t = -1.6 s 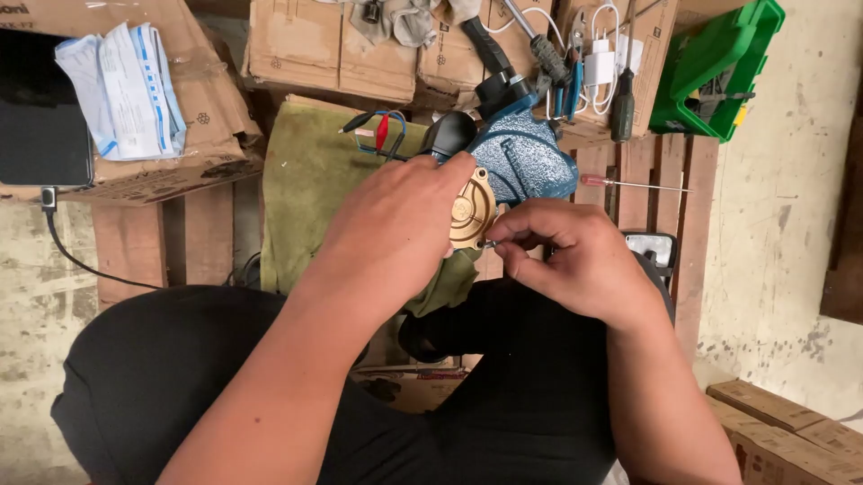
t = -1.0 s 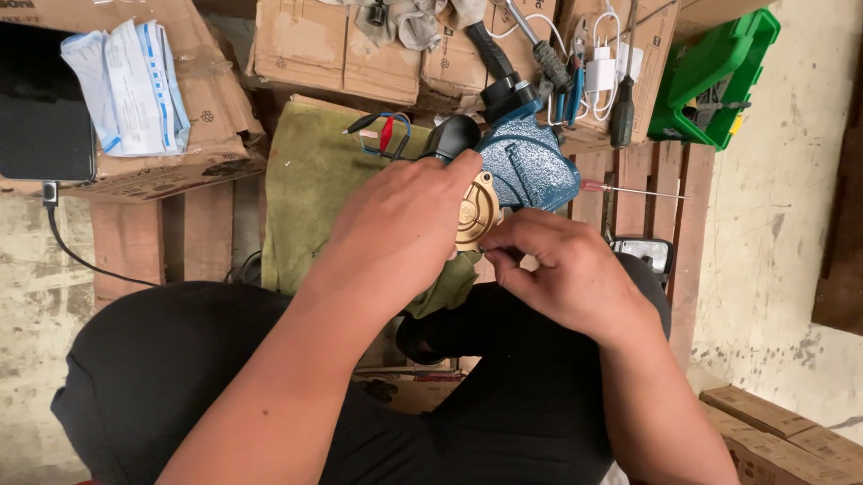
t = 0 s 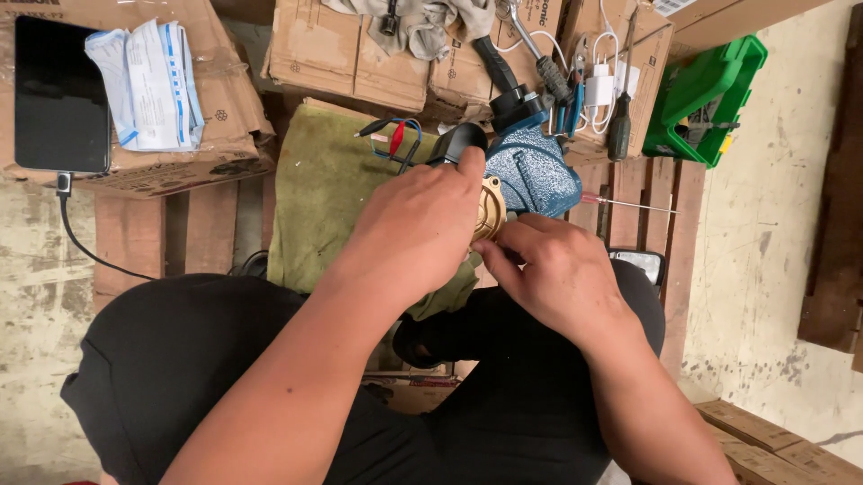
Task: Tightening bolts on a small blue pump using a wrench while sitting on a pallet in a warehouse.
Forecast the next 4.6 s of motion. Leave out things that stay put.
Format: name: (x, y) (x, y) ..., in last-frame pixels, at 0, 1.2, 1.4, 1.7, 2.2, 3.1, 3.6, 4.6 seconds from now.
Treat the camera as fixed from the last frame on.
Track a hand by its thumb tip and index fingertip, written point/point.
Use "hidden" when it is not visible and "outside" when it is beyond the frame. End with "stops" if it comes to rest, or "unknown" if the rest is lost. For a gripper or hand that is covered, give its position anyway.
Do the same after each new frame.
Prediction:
left hand: (453, 222)/(463, 184) (384, 195)/(418, 201) (375, 207)/(424, 143) (398, 197)/(417, 200) (413, 200)/(424, 211) (416, 212)/(430, 216) (405, 205)/(427, 212) (393, 192)/(439, 162)
right hand: (486, 246)/(498, 249) (490, 248)/(508, 248) (479, 240)/(513, 265) (493, 256)/(503, 246) (486, 261)/(494, 249) (498, 252)/(510, 243) (485, 252)/(509, 255) (488, 250)/(497, 248)

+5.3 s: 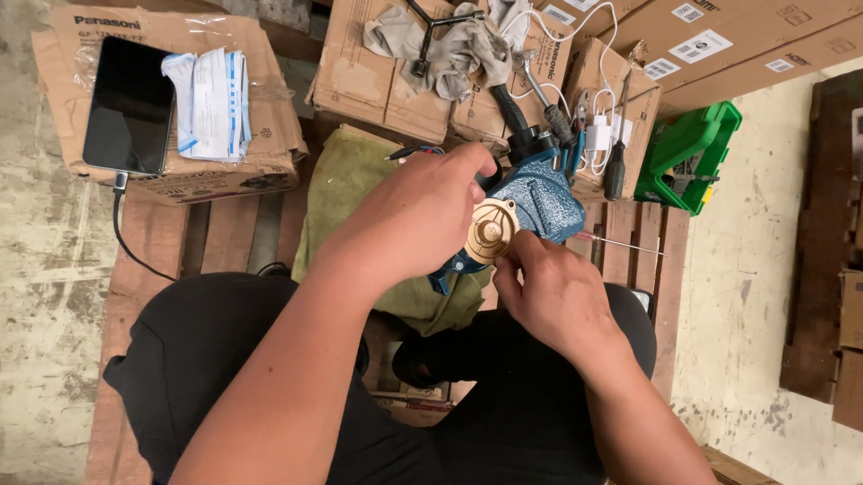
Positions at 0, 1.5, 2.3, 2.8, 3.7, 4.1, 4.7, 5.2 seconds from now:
left hand: (465, 191)/(486, 177) (441, 205)/(450, 205) (448, 213)/(444, 223) (441, 214)/(449, 221) (444, 211)/(450, 218) (450, 210)/(449, 222) (446, 210)/(440, 230) (444, 210)/(440, 234)
right hand: (505, 261)/(522, 265) (467, 228)/(467, 220) (464, 232)/(458, 230) (461, 228)/(463, 226) stops

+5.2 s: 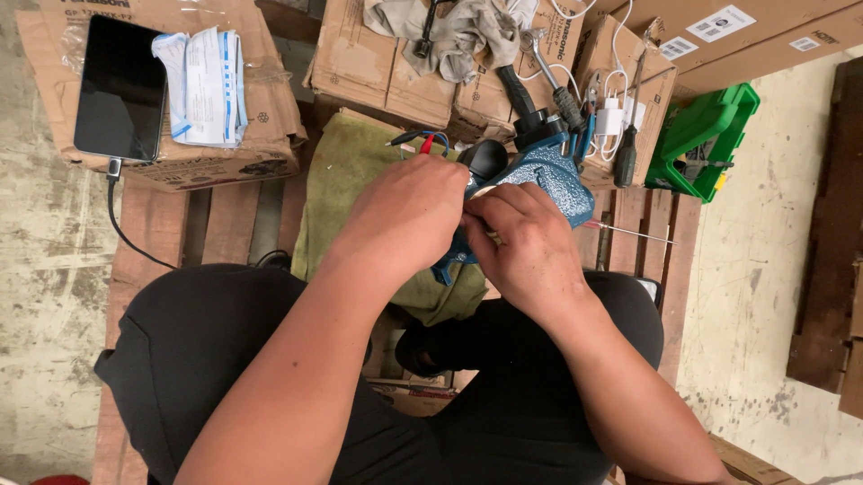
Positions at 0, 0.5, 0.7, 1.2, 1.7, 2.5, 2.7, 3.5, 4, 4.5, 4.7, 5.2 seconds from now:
left hand: (447, 195)/(443, 219) (441, 200)/(441, 218) (444, 202)/(442, 217) (444, 202)/(444, 213) (433, 206)/(443, 213) (441, 194)/(446, 198) (446, 188)/(451, 196) (447, 205)/(449, 191) (449, 190)/(448, 188) (448, 186)/(450, 185) (450, 186)/(449, 179) (450, 187)/(447, 188)

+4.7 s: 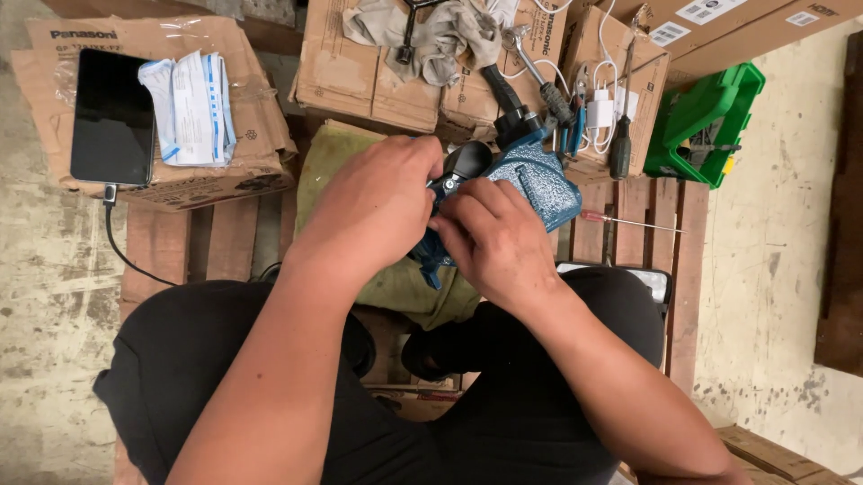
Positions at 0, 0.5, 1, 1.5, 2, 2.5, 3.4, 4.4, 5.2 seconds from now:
small silver bolt: hidden hidden hidden (475, 183) (500, 175) (502, 191) (500, 197) hidden (500, 195)
left hand: (426, 191)/(426, 185) (426, 192)/(424, 194) (432, 195)/(424, 205) (456, 190)/(448, 193) (476, 174)/(477, 179) (472, 270)/(482, 186) (463, 264)/(482, 197) stops
right hand: (435, 213)/(446, 215) (438, 211)/(446, 212) (438, 212)/(448, 212) (467, 202)/(475, 164) (509, 178)/(516, 146) (510, 189)/(505, 174) (512, 197)/(502, 190) (506, 199)/(507, 193) (511, 200)/(501, 188)

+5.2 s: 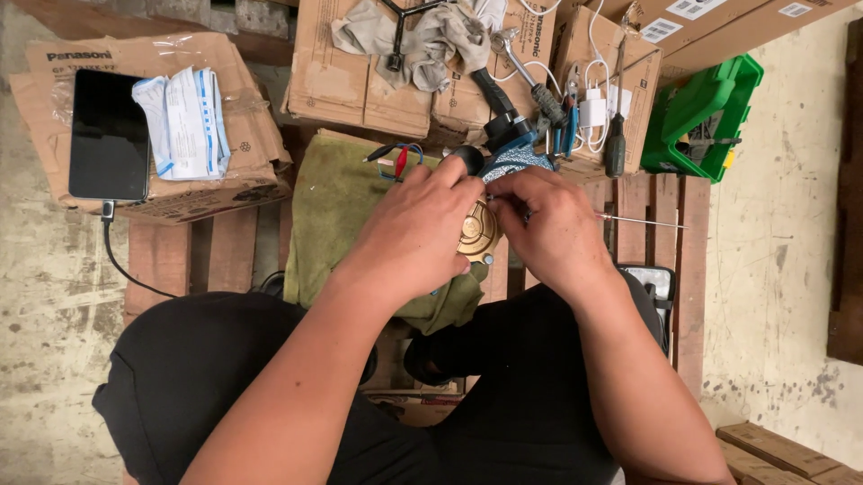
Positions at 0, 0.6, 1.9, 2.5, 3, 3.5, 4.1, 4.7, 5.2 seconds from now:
black three-way socket wrench: (402, 15) (402, 15) (402, 15) (402, 15) (402, 15) (402, 15) (402, 15) (400, 42) (398, 42)
left hand: (458, 269)/(472, 198) (461, 270)/(472, 198) (459, 269)/(467, 189) (461, 273)/(466, 188) (461, 271)/(464, 185) (457, 271)/(464, 184) (480, 207)/(479, 192) (474, 218)/(482, 200) (473, 221)/(476, 207)
right hand: (501, 203)/(491, 191) (496, 201)/(495, 194) (490, 199)/(502, 196) (487, 200)/(500, 202) (486, 194)/(503, 208) (485, 194)/(504, 207) (421, 25)/(439, 24) (410, 21)/(404, 27) (417, 62)/(388, 13)

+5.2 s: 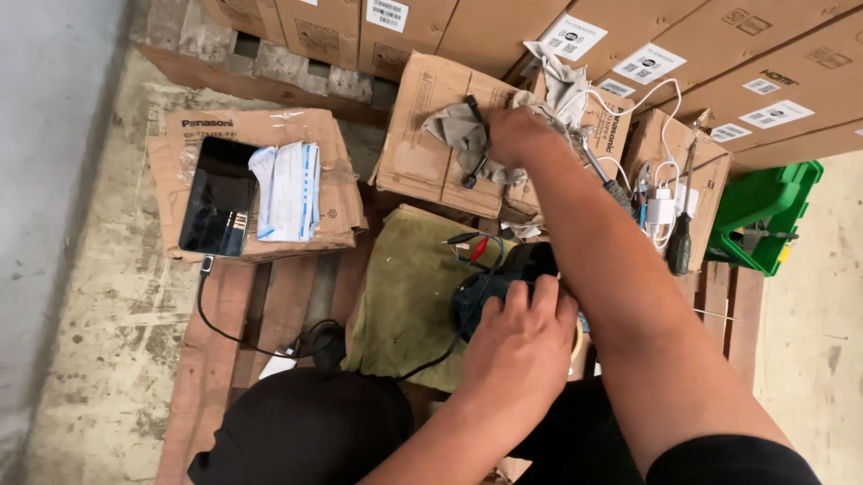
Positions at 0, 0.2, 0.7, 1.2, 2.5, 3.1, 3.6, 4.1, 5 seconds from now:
black three-way socket wrench: (487, 135) (496, 114) (615, 88) (593, 123) (675, 87) (640, 312) (656, 311) (635, 323) (636, 326)
grey work glove rag: (472, 137) (479, 137) (547, 124) (533, 136) (518, 155) stops
left hand: (554, 328)/(557, 314) (568, 325)/(560, 302) (529, 336)/(563, 302) (546, 335)/(556, 320) (537, 383)/(556, 311) (612, 344)/(619, 316) (606, 318)/(628, 297) (597, 343)/(613, 315) (612, 342)/(604, 312)
right hand: (504, 157)/(480, 109) (499, 143)/(492, 124) (608, 96)/(604, 82) (586, 123)/(584, 122) (673, 69)/(691, 88) (630, 329)/(645, 334) (703, 326)/(700, 315) (696, 322)/(686, 326) (590, 397)/(602, 363)

